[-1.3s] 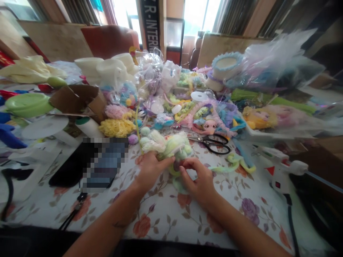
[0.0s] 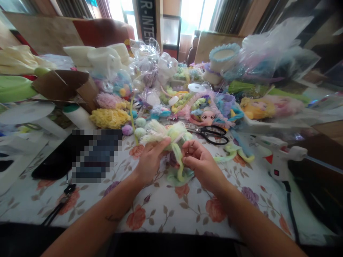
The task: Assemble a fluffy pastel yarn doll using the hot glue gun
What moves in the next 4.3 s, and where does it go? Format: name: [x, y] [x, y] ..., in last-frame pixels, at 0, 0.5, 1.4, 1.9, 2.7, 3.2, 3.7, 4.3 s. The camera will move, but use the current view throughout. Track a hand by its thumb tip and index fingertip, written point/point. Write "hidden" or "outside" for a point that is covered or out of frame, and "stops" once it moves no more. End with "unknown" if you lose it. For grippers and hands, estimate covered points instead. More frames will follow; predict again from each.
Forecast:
pastel green yarn doll: [169, 134] [173, 135] [176, 138] [175, 138] stops
left hand: [174, 140]/[172, 147] [178, 140]/[173, 155] [178, 139]/[177, 145] [178, 141]/[180, 143] [180, 142]/[182, 138] [181, 145]/[184, 138] [185, 154]/[182, 146] [183, 157]/[175, 154]
right hand: [183, 159]/[185, 150] [186, 152]/[186, 151] [192, 154]/[189, 157] [192, 157]/[192, 158] [197, 156]/[188, 158] [194, 157]/[187, 157] [195, 156]/[189, 156] [193, 157]/[190, 156]

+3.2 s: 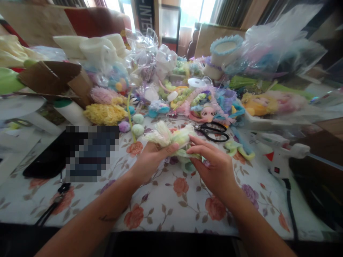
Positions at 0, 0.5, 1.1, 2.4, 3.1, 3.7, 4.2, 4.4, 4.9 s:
left hand: [180, 142]/[183, 135] [184, 151]/[181, 143] [182, 154]/[174, 151] unknown

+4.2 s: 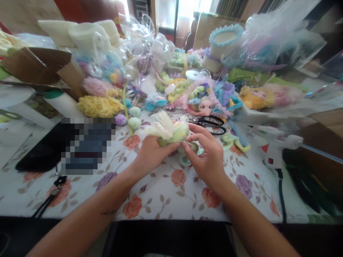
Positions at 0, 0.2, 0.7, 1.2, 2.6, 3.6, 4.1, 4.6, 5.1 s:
left hand: [180, 142]/[176, 139] [181, 142]/[178, 139] [181, 142]/[178, 139] [180, 142]/[178, 136] [182, 142]/[180, 137] [183, 144]/[181, 135] [184, 145]/[182, 132] [185, 150]/[183, 134] [185, 145]/[181, 126]
right hand: [186, 143]/[186, 144] [186, 143]/[185, 144] [186, 143]/[186, 144] [185, 143]/[185, 143] [186, 141]/[188, 143] [185, 141]/[189, 144] [185, 142]/[193, 145] stops

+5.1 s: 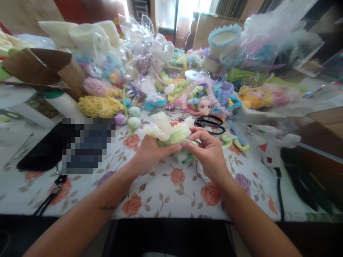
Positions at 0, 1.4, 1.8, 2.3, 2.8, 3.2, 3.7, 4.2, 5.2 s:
left hand: [184, 144]/[180, 126] [180, 142]/[178, 123] [178, 142]/[176, 122] [178, 139]/[177, 122] [182, 140]/[178, 123] [180, 143]/[177, 134] [181, 144]/[178, 132] [181, 146]/[175, 134] [177, 140]/[177, 126]

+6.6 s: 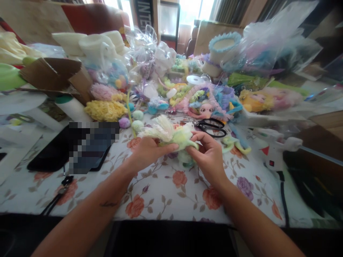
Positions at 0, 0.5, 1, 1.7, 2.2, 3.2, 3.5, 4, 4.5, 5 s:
left hand: [180, 145]/[175, 139] [180, 145]/[174, 145] [180, 146]/[173, 147] [179, 142]/[178, 142] [175, 139]/[160, 152] [177, 136]/[177, 135] [175, 134]/[176, 134] [177, 135]/[178, 135] [176, 135]/[175, 141] [178, 138]/[176, 144]
right hand: [187, 147]/[192, 144] [187, 144]/[193, 143] [187, 146]/[192, 142] [181, 145]/[190, 143] [179, 146]/[189, 144] [181, 144]/[187, 145] [180, 145]/[187, 146] [181, 145]/[188, 148] [178, 147]/[189, 146] [181, 146]/[188, 144]

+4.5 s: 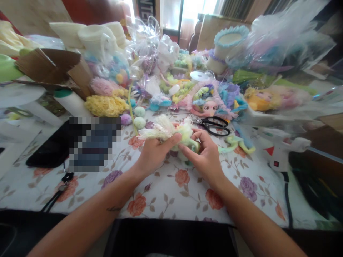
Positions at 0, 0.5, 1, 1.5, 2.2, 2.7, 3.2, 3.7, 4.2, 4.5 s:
pastel green yarn doll: [173, 131] [175, 131] [176, 130] [173, 129] [178, 129] [177, 133] [177, 132] [174, 130] [167, 127] [166, 127]
left hand: [181, 133]/[179, 139] [183, 136]/[180, 142] [180, 134]/[168, 151] [184, 144]/[179, 133] [182, 142]/[181, 132] [180, 142]/[180, 127] [177, 145]/[178, 128] [179, 132]/[179, 120] [169, 124]/[166, 113] [168, 124]/[166, 115]
right hand: [182, 145]/[193, 145] [185, 144]/[193, 142] [183, 145]/[193, 142] [189, 144]/[187, 142] [194, 139]/[197, 140] [193, 145]/[196, 139] [191, 142]/[194, 136] [186, 145]/[188, 133] [180, 143]/[181, 132] [175, 141]/[174, 137]

